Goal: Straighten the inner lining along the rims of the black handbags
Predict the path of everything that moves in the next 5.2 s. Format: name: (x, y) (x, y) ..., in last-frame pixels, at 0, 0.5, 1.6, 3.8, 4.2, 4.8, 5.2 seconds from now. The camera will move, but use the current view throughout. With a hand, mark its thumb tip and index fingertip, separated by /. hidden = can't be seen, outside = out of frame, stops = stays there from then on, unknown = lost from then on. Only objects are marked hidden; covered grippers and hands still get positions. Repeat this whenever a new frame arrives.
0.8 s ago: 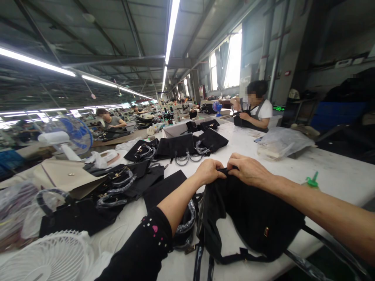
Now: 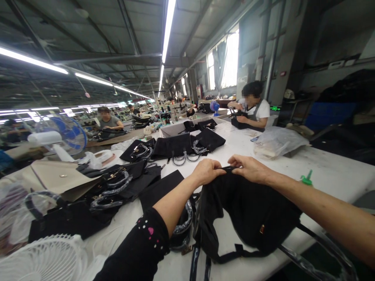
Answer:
black handbag with gold hardware: (245, 208) (243, 210) (240, 203) hidden (220, 207) (229, 225) (230, 227)
left hand: (226, 173)/(220, 175) (228, 173)/(224, 173) (215, 179)/(220, 175) unknown
right hand: (233, 172)/(228, 166) (232, 169)/(230, 171) (243, 171)/(244, 170) unknown

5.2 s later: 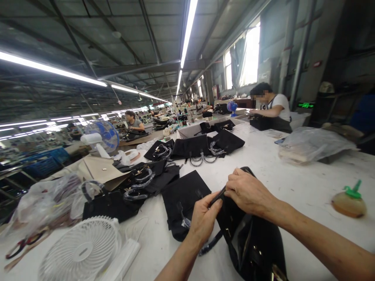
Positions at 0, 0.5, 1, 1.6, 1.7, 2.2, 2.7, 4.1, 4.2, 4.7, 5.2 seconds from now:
black handbag with gold hardware: (252, 230) (251, 231) (253, 220) (255, 220) (255, 220) (257, 217) (253, 213) (252, 213) (252, 217) (254, 223) (261, 215)
left hand: (222, 200)/(224, 190) (224, 196)/(225, 195) (220, 196)/(220, 200) (222, 196)/(222, 201) (222, 196)/(222, 201) (222, 197)/(222, 202) (238, 186)/(237, 183) (246, 178)/(242, 182) (241, 180)/(239, 184) (226, 185)/(226, 178) (229, 186)/(227, 167)
right hand: (225, 191)/(232, 197) (225, 188)/(229, 196) (245, 184)/(251, 189) (241, 178)/(247, 184) (241, 177)/(246, 184) (241, 175)/(241, 175) (246, 176)/(244, 177) (252, 173)/(248, 176) (250, 177)/(243, 176) (272, 244)/(273, 201) unknown

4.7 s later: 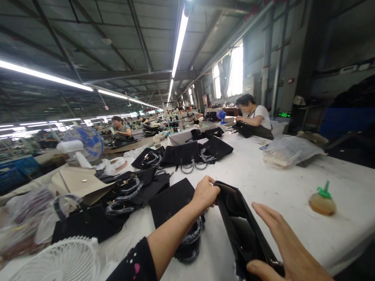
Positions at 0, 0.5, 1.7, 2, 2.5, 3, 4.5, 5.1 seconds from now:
black handbag with gold hardware: (243, 230) (250, 222) (250, 208) (250, 206) (249, 207) (247, 207) (246, 207) (250, 211)
left hand: (216, 193)/(216, 186) (218, 193)/(217, 174) (246, 177)/(241, 178) (243, 174)/(239, 177) (242, 173)/(237, 176) (240, 172)/(235, 174) (232, 175)/(230, 172) (223, 184)/(222, 177)

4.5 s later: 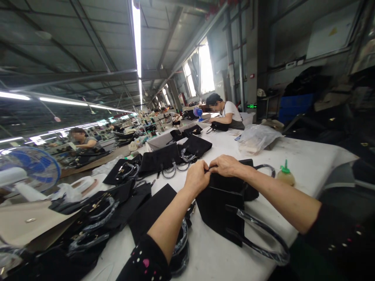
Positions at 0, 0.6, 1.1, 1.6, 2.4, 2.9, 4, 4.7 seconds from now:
left hand: (209, 173)/(207, 170) (203, 184)/(200, 178) (201, 178)/(199, 180) (199, 177)/(198, 180) (199, 176)/(198, 179) (196, 186)/(195, 177) (198, 181)/(195, 180) (199, 178)/(198, 180)
right hand: (213, 171)/(213, 171) (219, 174)/(221, 177) (216, 172)/(221, 176) (212, 173)/(211, 173) (209, 173)/(208, 174) (210, 175)/(208, 176) (206, 174)/(206, 176) (204, 176)/(206, 177)

